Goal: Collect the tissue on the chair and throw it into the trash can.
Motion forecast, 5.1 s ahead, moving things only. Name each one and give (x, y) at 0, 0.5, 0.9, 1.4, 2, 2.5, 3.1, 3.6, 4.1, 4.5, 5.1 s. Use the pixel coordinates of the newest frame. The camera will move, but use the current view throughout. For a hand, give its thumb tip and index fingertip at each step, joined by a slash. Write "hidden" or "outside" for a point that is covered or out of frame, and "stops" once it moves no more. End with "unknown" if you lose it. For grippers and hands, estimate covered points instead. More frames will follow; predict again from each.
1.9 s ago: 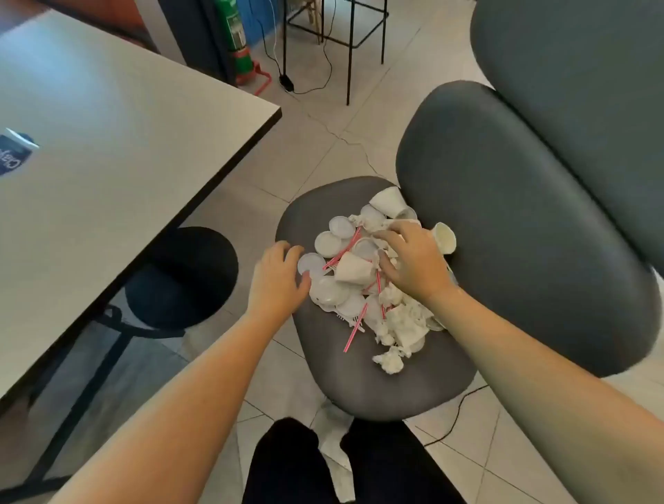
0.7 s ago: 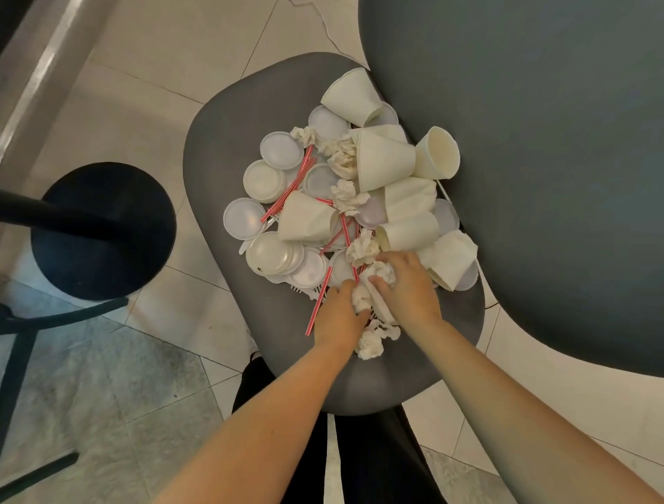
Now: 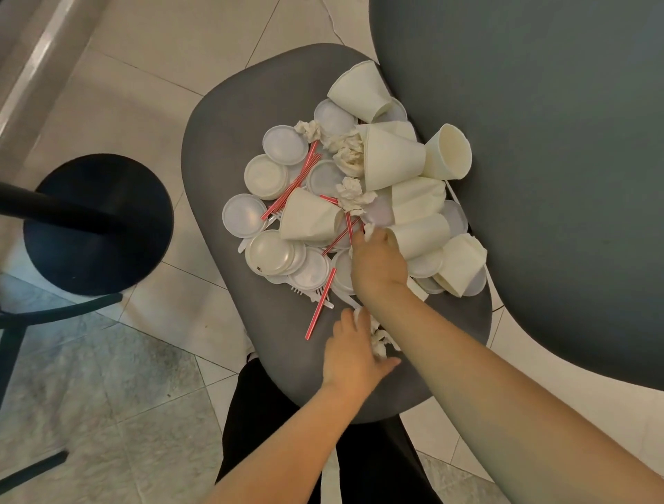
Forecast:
crumpled white tissues: (380, 341) (341, 315) (328, 137) (362, 151) (323, 138) (327, 128) (261, 124) hidden hidden outside outside
crumpled white tissues: (367, 231) (362, 235) (343, 196) (355, 185) (358, 183) (381, 171) (339, 133) hidden hidden outside outside
left hand: (396, 352)/(366, 309) (345, 318)/(337, 306) (334, 147)/(320, 125) (349, 152)/(352, 132) (331, 144)/(309, 132) (331, 127)/(320, 132) (273, 120)/(272, 119) unknown
right hand: (364, 256)/(364, 219) (358, 238)/(372, 211) (349, 203)/(342, 165) (362, 238)/(355, 215) (352, 178)/(362, 173) (378, 167)/(387, 163) (328, 124)/(336, 125) unknown

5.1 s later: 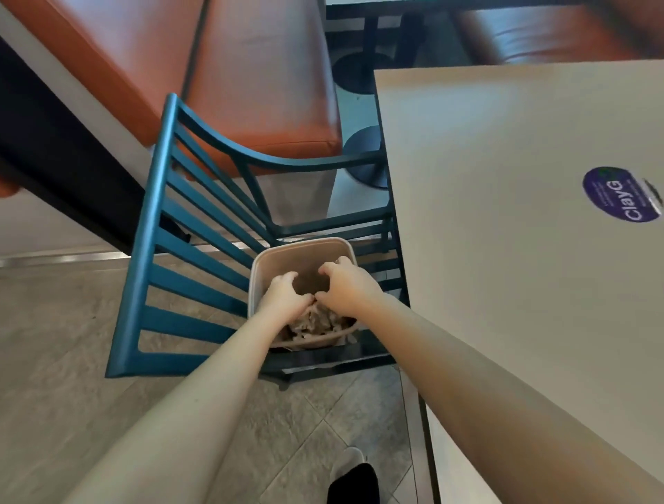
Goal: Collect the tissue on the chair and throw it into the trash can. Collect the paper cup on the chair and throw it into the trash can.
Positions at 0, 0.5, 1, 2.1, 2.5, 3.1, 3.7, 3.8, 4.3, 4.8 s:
left hand: (313, 291)/(298, 270) outside outside outside outside outside outside outside outside outside
right hand: (316, 290)/(319, 265) outside outside outside outside outside outside outside outside outside

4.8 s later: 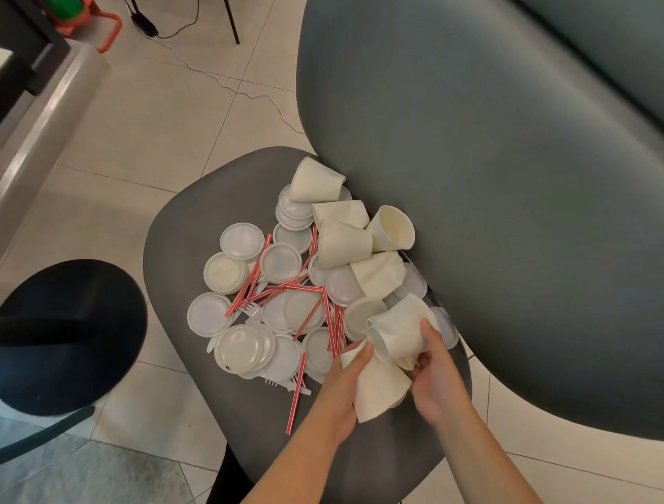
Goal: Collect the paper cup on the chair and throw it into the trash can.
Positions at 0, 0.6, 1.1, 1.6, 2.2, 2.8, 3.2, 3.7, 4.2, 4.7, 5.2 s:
crushed white paper cups: (378, 382) (384, 372) (367, 348) (240, 379) hidden outside outside hidden hidden hidden hidden
crushed white paper cups: (403, 328) (415, 319) (395, 306) (286, 325) hidden outside outside hidden hidden hidden hidden
three white paper cups: (342, 237) (342, 237) (342, 237) (342, 237) (342, 237) (342, 237) (342, 237) (342, 237) (342, 237) (343, 238) (300, 223)
two white paper cups: (385, 253) (385, 253) (385, 253) (385, 253) (385, 253) (385, 253) (385, 253) (385, 253) (385, 253) (380, 271) (371, 266)
left hand: (376, 347)/(383, 340) (392, 341)/(390, 331) (372, 322)/(376, 311) (249, 371)/(243, 348) unknown
right hand: (421, 321)/(408, 321) (435, 310)/(400, 312) (406, 289)/(381, 287) (286, 299)/(277, 293) unknown

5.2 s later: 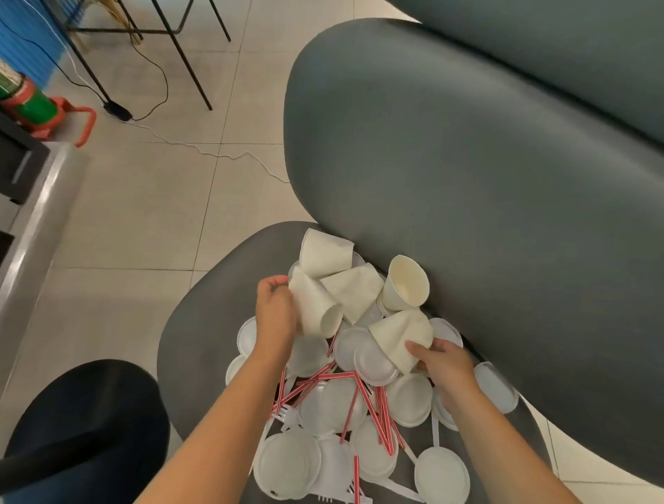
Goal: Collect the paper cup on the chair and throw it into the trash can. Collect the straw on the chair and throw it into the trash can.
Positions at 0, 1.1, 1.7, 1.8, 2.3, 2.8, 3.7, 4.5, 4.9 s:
three white paper cups: (316, 301) (346, 282) (328, 281) (318, 292) outside hidden outside outside outside
two white paper cups: (402, 333) (409, 302) (422, 304) (417, 318) outside hidden hidden outside outside
left hand: (284, 294)/(290, 280) (325, 270)/(309, 264) (297, 265)/(299, 270) (280, 279)/(283, 283) unknown
right hand: (403, 344)/(412, 341) (402, 323)/(401, 306) (415, 334)/(413, 309) (409, 348)/(405, 324) outside unknown

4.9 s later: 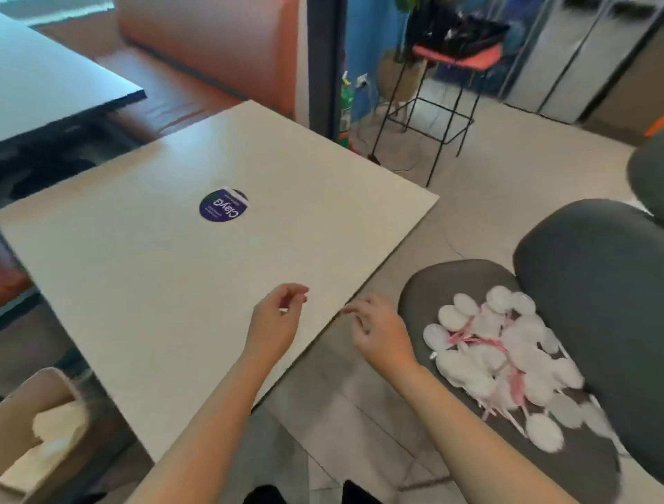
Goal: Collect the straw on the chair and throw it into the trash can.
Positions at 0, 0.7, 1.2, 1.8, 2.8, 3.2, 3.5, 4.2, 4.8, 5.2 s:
red striped straws: (461, 335) (461, 335) (461, 335) (461, 335) (461, 335) (461, 335) (461, 335) (461, 335) (476, 322) (479, 325)
translucent plastic lid: (530, 358) (530, 358) (530, 358) (530, 358) (530, 358) (530, 358) (524, 356) (543, 370) stops
left hand: (299, 297)/(310, 293) (497, 333)/(504, 335) (585, 368)/(574, 356) (589, 397)/(576, 377) (576, 422)/(577, 387) (552, 392)/(544, 378) (515, 387)/(506, 377) (493, 370)/(493, 359) (475, 329)/(470, 326) (472, 327)/(470, 327)
right hand: (356, 319)/(342, 313) (560, 387)/(560, 377) (606, 423)/(611, 398) (587, 448)/(584, 420) (591, 407)/(585, 388) (583, 403)/(571, 394) (530, 362)/(534, 350) (552, 363)/(552, 363) (526, 326)/(527, 332) (508, 325)/(516, 333)

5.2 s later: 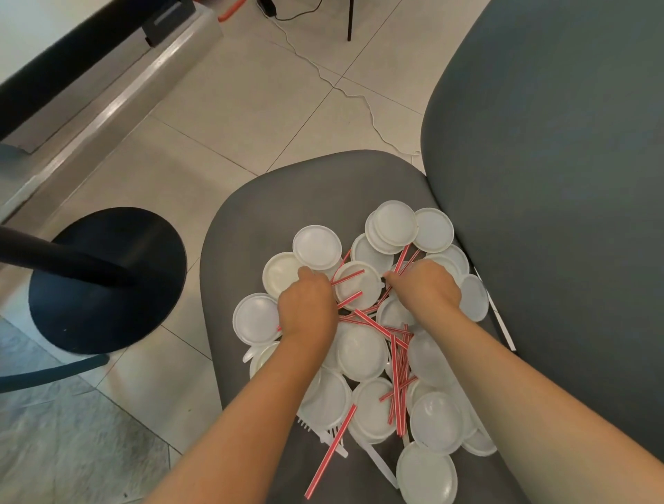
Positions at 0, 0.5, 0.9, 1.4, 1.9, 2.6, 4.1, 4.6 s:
red striped straws: (340, 275) (329, 266) (316, 273) (330, 289) (341, 295) (323, 306) (360, 398) (341, 386)
red striped straws: (403, 264) (401, 269) (409, 259) (403, 258) (424, 296) (398, 331) (409, 342) (399, 338)
left hand: (314, 288)/(316, 287) (316, 280)/(315, 286) (307, 280)/(316, 282) (325, 295)/(326, 301) (357, 313)/(334, 316) (330, 319)/(325, 327) (364, 410)/(346, 407) (356, 400)/(339, 404)
right hand: (389, 272)/(405, 282) (396, 275)/(405, 290) (415, 267)/(407, 275) (398, 255)/(407, 269) (426, 326)/(410, 329) (387, 362)/(396, 380) (415, 373)/(418, 367) (401, 379)/(398, 372)

